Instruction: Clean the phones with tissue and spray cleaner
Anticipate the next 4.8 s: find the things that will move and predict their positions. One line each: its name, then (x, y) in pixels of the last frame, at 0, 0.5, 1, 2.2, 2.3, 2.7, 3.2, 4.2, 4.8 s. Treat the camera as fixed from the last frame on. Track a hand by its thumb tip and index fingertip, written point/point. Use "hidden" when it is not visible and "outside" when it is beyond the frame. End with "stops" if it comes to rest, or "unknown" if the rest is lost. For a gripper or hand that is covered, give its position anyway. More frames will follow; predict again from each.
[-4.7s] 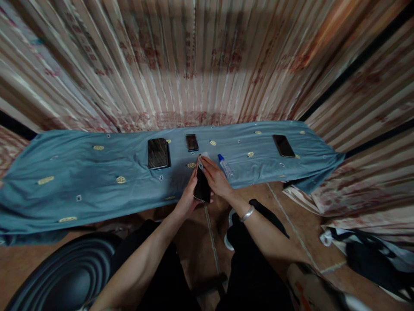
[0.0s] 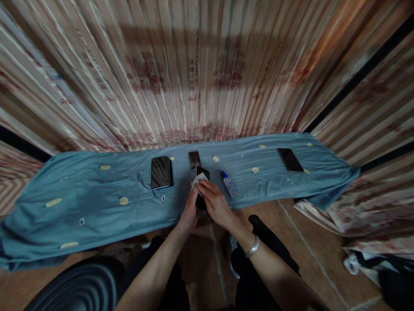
black smartphone with copper edge: (202, 189) (212, 196) (207, 197) (206, 204) (206, 206) (208, 209) (206, 203) (200, 196) (192, 191)
white tissue: (199, 180) (210, 175) (204, 175) (206, 178) (206, 179) (203, 180) (211, 177) hidden (200, 184)
left hand: (197, 187)/(201, 183) (212, 195)/(207, 183) (207, 194)/(201, 184) (200, 202)/(201, 193) (197, 200)/(203, 194) (199, 201)/(215, 207) (197, 198)/(213, 204) (190, 193)/(205, 193) (184, 188)/(194, 183)
right hand: (206, 194)/(194, 183) (213, 184)/(207, 171) (209, 185)/(201, 173) (204, 178)/(201, 177) (204, 179)/(201, 178) (202, 181)/(199, 180) (209, 179)/(207, 178) unknown

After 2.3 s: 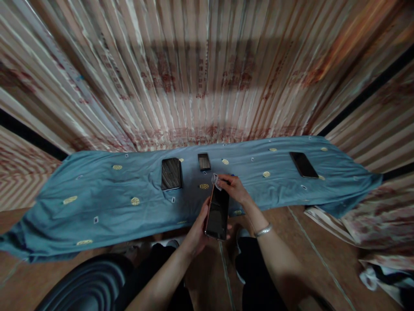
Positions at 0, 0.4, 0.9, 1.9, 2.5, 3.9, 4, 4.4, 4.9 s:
black smartphone with copper edge: (217, 210) (219, 212) (218, 207) (211, 199) (203, 194) (200, 192) (199, 192) (192, 191) (190, 190)
white tissue: (217, 182) (214, 183) (223, 180) hidden (211, 187) (197, 197) (196, 198) (190, 206) (191, 210)
left hand: (209, 204)/(213, 197) (210, 204)/(226, 212) (208, 201)/(225, 208) (201, 196)/(216, 196) (195, 190)/(205, 186) (193, 191)/(202, 190) (190, 191)/(201, 191) (181, 188)/(198, 188) (179, 186)/(195, 186)

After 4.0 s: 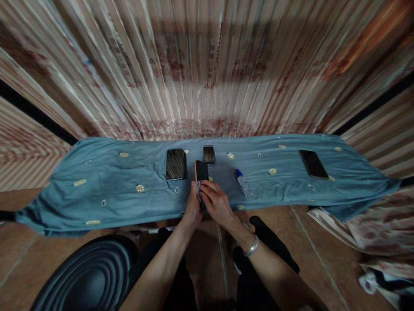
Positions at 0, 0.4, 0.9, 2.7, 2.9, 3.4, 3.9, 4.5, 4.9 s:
black smartphone with copper edge: (202, 184) (195, 183) (193, 181) hidden (215, 192) (217, 193) (216, 191) (213, 188) (211, 185)
white tissue: (199, 189) (193, 197) (193, 201) (210, 175) (215, 168) (217, 170) (223, 171) (225, 174) (221, 179)
left hand: (194, 182)/(204, 183) (185, 179)/(202, 180) (182, 177)/(199, 178) unknown
right hand: (202, 193)/(194, 186) (197, 201)/(188, 197) (196, 202)/(191, 200) (209, 188)/(202, 178) (213, 182)/(206, 172) (222, 174)/(214, 164) (225, 170)/(218, 165) (223, 170)/(220, 171) (218, 174)/(215, 176)

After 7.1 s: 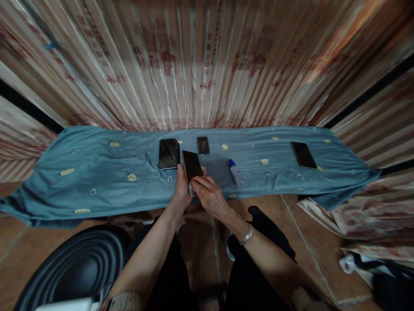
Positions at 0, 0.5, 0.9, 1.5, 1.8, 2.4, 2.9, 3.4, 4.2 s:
black smartphone with copper edge: (193, 172) (198, 172) (204, 175) (208, 182) (205, 176) (208, 182) (208, 179) (212, 186) (208, 180)
white tissue: (191, 188) (192, 185) (198, 175) (207, 165) (211, 161) (207, 162) (201, 166) (213, 162) (219, 162)
left hand: (180, 162)/(199, 165) (185, 165)/(201, 169) (192, 168)/(204, 167) (202, 172)/(210, 169) (197, 169)/(209, 169) (202, 172)/(209, 169) (200, 173)/(206, 171) (209, 175)/(217, 181) (200, 172)/(209, 174)
right hand: (195, 188)/(187, 182) (198, 188)/(187, 176) (203, 180)/(193, 168) (212, 169)/(204, 156) (214, 169)/(207, 154) (211, 168)/(204, 155) (203, 176)/(195, 170) (218, 166)/(209, 156) (217, 159)/(214, 161)

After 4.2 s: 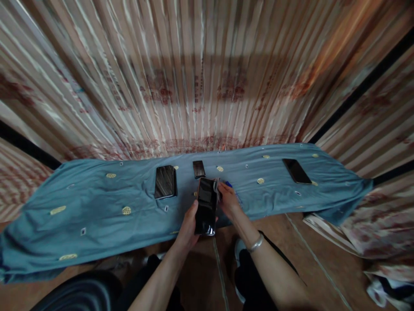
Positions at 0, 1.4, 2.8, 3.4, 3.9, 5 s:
black smartphone with copper edge: (206, 206) (188, 195) (191, 199) (191, 196) (200, 199) (205, 207)
white tissue: (217, 187) (200, 218) (189, 215) (187, 219) (193, 200) (202, 187)
left hand: (199, 199)/(208, 200) (179, 193)/(195, 191) (177, 193)/(194, 193) (174, 192)/(194, 193) (187, 195)/(199, 190) (199, 198)/(205, 194)
right hand: (214, 184)/(211, 186) (202, 212)/(195, 213) (197, 222)/(187, 212) (196, 223)/(183, 214) (199, 206)/(189, 193) (207, 194)/(200, 179)

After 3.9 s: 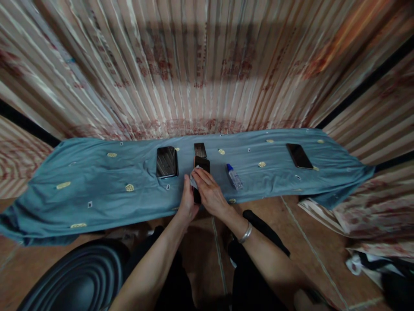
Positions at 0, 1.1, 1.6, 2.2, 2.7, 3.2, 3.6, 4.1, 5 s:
black smartphone with copper edge: (201, 179) (205, 186) (200, 177) (195, 168) (190, 159) (187, 163) (187, 167) (201, 176) (203, 177)
white tissue: (193, 179) (203, 167) (204, 163) (193, 160) (187, 162) (191, 163) (190, 169) (195, 171) (196, 167)
left hand: (188, 174)/(200, 170) (199, 178)/(206, 174) unknown
right hand: (199, 185)/(189, 172) (208, 174)/(201, 160) (208, 169)/(203, 156) (197, 171)/(190, 156) (191, 177)/(183, 161) (195, 174)/(187, 161) (195, 180)/(187, 166) (201, 181)/(193, 165) (201, 175)/(193, 163)

